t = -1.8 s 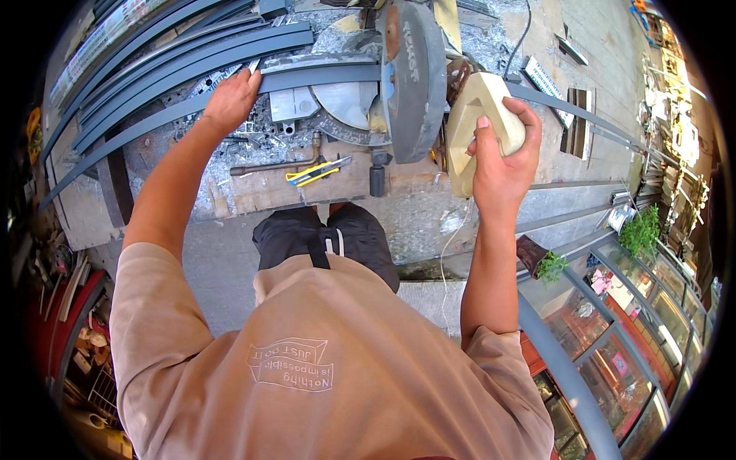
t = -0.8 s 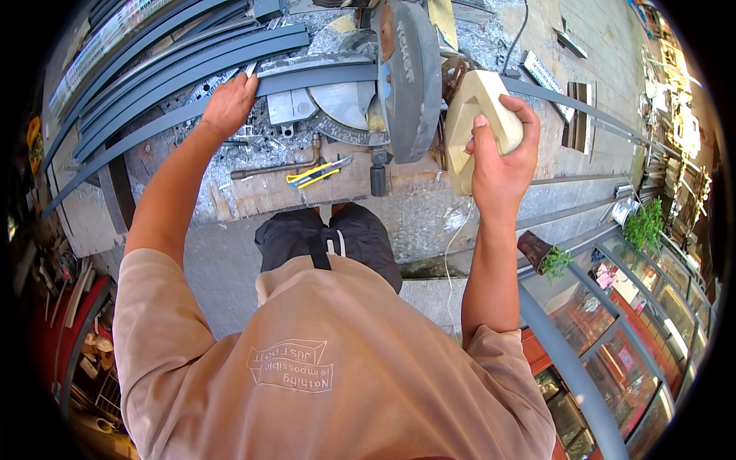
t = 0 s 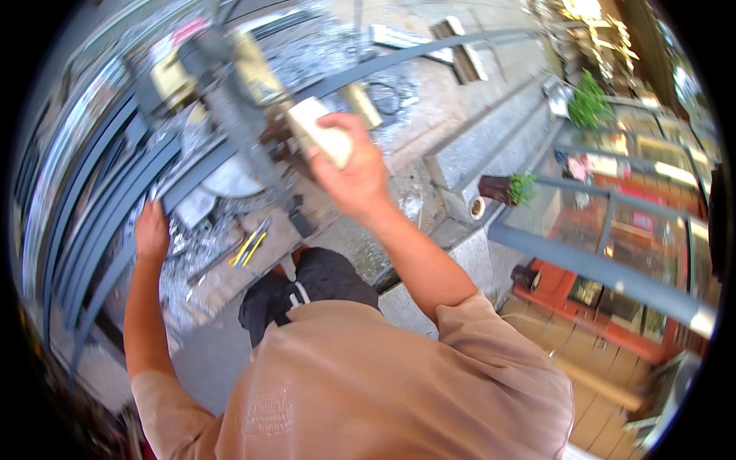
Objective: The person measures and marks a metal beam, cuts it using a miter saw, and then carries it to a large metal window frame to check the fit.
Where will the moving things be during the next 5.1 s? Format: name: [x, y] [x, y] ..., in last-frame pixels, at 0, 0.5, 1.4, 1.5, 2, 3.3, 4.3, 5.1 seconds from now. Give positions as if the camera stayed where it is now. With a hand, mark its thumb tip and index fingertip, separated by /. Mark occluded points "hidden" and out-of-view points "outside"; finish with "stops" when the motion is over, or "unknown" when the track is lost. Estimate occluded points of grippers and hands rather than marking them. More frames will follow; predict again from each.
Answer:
grey metal beam: [136, 242] [136, 236] [131, 245] [130, 245] [134, 264] [200, 404] outside outside
yellow tape measure: hidden [347, 165] [347, 165] [347, 165] [347, 165] [353, 187] [300, 326] [173, 384]
miter saw head with cream handle: [265, 132] [258, 139] [229, 67] [219, 40] [221, 40] [216, 45] stops
left hand: [163, 216]/[158, 206] [162, 213]/[155, 208] [164, 212]/[157, 205] [167, 212]/[159, 205] [167, 232]/[166, 221] [227, 380]/[216, 372] outside outside
right hand: [315, 151]/[326, 123] [309, 174]/[320, 148] [250, 23]/outside outside outside [354, 189]/[353, 168] [281, 319]/[299, 316] [167, 378]/[180, 373]

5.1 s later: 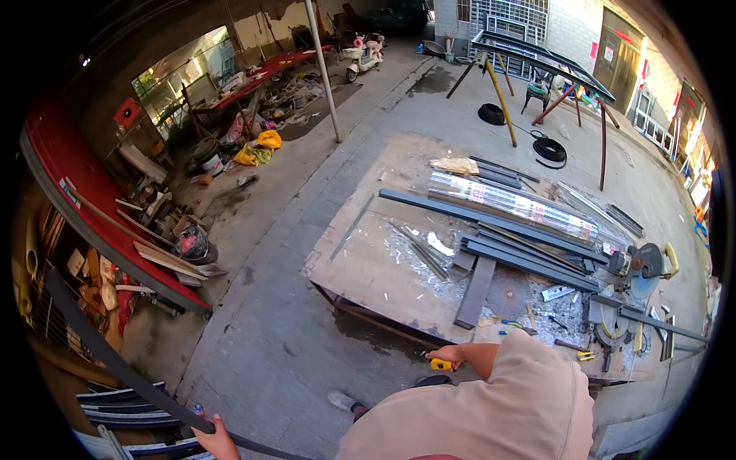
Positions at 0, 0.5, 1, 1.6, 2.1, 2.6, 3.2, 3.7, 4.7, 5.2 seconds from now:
grey metal beam: [190, 419] [193, 376] [203, 339] [195, 266] [216, 210] [249, 169] [289, 134] [324, 116] [414, 93] [458, 106]
yellow tape measure: [442, 365] [366, 362] [319, 300] [286, 272] [297, 227] [307, 202] [317, 178] hidden hidden [477, 112]
left hand: [216, 416]/[203, 418] [221, 392]/[220, 398] [224, 358]/[220, 361] [210, 284]/[209, 288] [222, 222]/[220, 225] [253, 183]/[250, 186] [289, 143]/[287, 144] [320, 126]/[317, 128] [407, 99]/[405, 99] [440, 104]/[438, 104]
right hand: [426, 358]/[440, 370] [368, 359]/[384, 372] [327, 308]/[337, 321] [303, 282]/[305, 298] [309, 240]/[309, 254] [325, 178]/[329, 190] [324, 193]/[321, 204] [372, 140]/[375, 151] [410, 151]/[406, 160] [479, 129]/[477, 137]

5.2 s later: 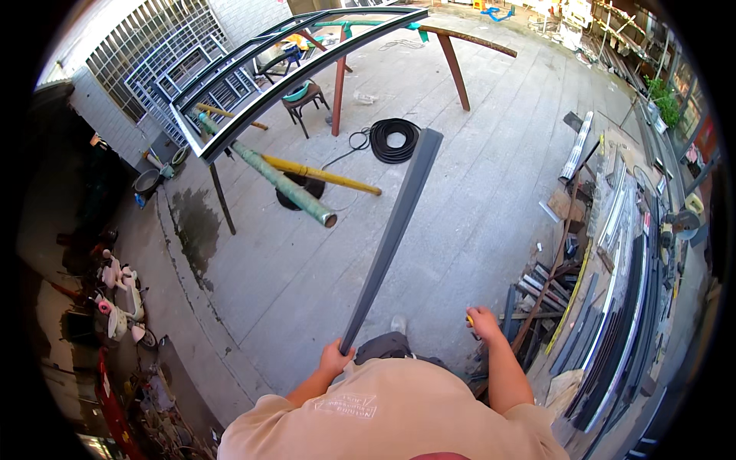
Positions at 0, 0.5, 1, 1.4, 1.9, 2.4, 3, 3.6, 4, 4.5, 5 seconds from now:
grey metal beam: [362, 308] [388, 238] [402, 195] [396, 177] [341, 126] [378, 82] [378, 126] [406, 124] [386, 122] [368, 117] [354, 122]
yellow tape measure: [470, 321] [506, 274] [530, 237] [492, 153] [500, 148] [417, 95] [402, 108] hidden hidden hidden hidden
left hand: [354, 350]/[346, 349] [383, 278]/[375, 279] [411, 224]/[403, 228] [412, 198]/[405, 205] [351, 121]/[348, 127] [368, 79]/[366, 82] [380, 105]/[382, 108] [368, 173]/[368, 176] [342, 186]/[340, 197] [335, 201]/[338, 210] [333, 198]/[339, 201]
right hand: [467, 313]/[469, 318] [508, 345]/[509, 350] [524, 228]/[524, 235] [485, 144]/[485, 150] [489, 148]/[492, 151] [411, 99]/[412, 102] [408, 110]/[401, 111] [427, 113]/[426, 109] [400, 120]/[401, 116] [376, 121]/[380, 117] [360, 121]/[362, 119]

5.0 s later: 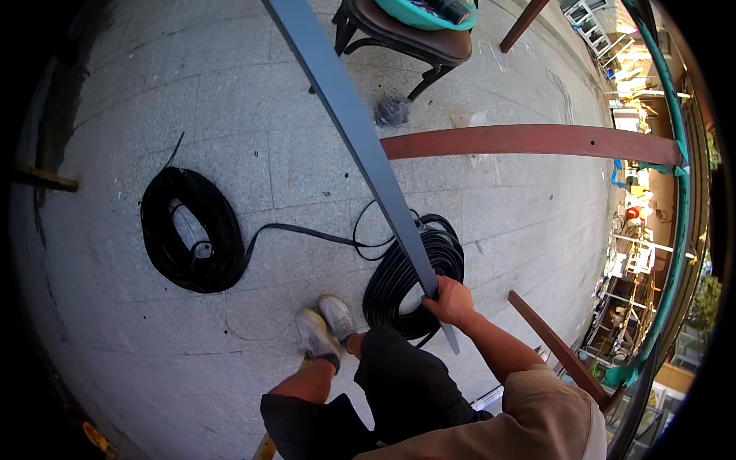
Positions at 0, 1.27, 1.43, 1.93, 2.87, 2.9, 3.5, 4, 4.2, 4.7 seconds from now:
grey metal beam: [420, 264] [462, 115] [516, 73] [632, 121] [554, 254] [554, 257] [567, 287] [600, 342] [611, 363] [664, 368]
grey metal beam: hidden hidden hidden hidden [558, 253] [558, 254] [565, 271] stops
left hand: [242, 435]/[249, 432] [200, 130]/[204, 142] [279, 25]/[276, 44] outside outside outside outside [550, 41]/[531, 47] [676, 217]/[653, 215] [696, 339]/[680, 349]
right hand: [428, 301]/[436, 292] [513, 227]/[518, 214] [553, 175]/[553, 169] [634, 161]/[626, 174] [522, 261]/[508, 279] [522, 263]/[508, 280] [545, 284]/[521, 310] [598, 333]/[570, 367] [615, 357]/[582, 395] [606, 424]/[580, 446]

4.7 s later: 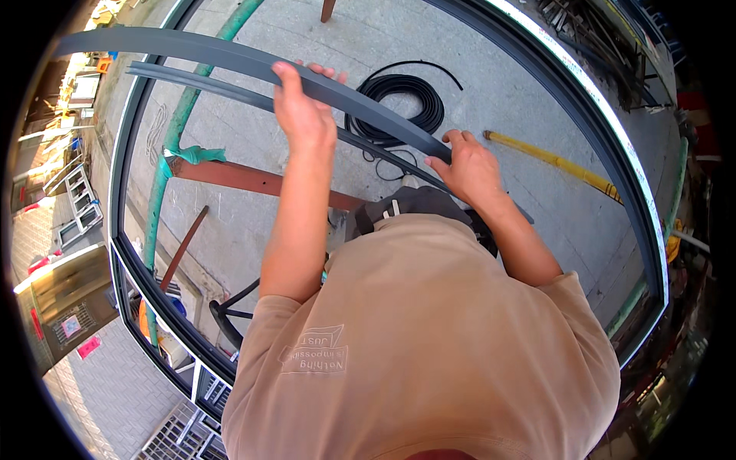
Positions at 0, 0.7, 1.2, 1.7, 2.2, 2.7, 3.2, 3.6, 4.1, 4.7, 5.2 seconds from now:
grey metal beam: [357, 106] [437, 122] [489, 81] [514, 77] [489, 52] [478, 26] [485, 26] [481, 28] [489, 33] [485, 28] [483, 28]
yellow tape measure: hidden [497, 186] [570, 181] [591, 186] [595, 199] [604, 201] [605, 200] [606, 199] [609, 199] [603, 196] [600, 193]
left hand: [277, 66]/[305, 66] [155, 7]/outside outside outside outside outside outside outside outside outside outside
right hand: [431, 163]/[448, 145] [513, 153]/[480, 137] [614, 178]/[592, 152] [626, 182]/[602, 168] [629, 190]/[610, 179] [637, 190]/[613, 187] [639, 187]/[615, 188] [639, 184]/[617, 187] [639, 183]/[619, 178] [633, 181]/[616, 171] [632, 182]/[615, 175]

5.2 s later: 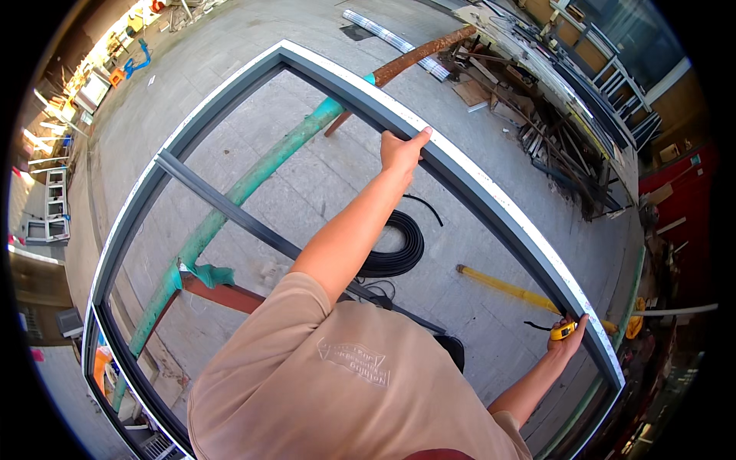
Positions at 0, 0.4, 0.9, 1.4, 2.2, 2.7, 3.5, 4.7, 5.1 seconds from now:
grey metal beam: [489, 207] [511, 239] [517, 247] [505, 230] [459, 163] [459, 163] [459, 163] [459, 163] hidden
grey metal beam: [287, 248] [287, 248] [287, 248] [287, 248] [291, 251] [287, 389] outside outside outside
yellow tape measure: [562, 330] [558, 328] [567, 343] [561, 355] [432, 322] [431, 335] [375, 355] [235, 449] [200, 409]
left hand: [430, 129]/[419, 135] [408, 115]/[398, 124] [399, 104]/[394, 114] [401, 181]/[396, 181] [271, 232]/[284, 232] [246, 372]/[281, 365] unknown
right hand: [589, 317]/[575, 313] [584, 316]/[574, 311] [591, 331]/[581, 326] [585, 339]/[572, 333] [412, 303]/[414, 307] [403, 340]/[397, 314] [352, 336]/[356, 343] [200, 449]/[213, 453] [171, 412]/[184, 420]

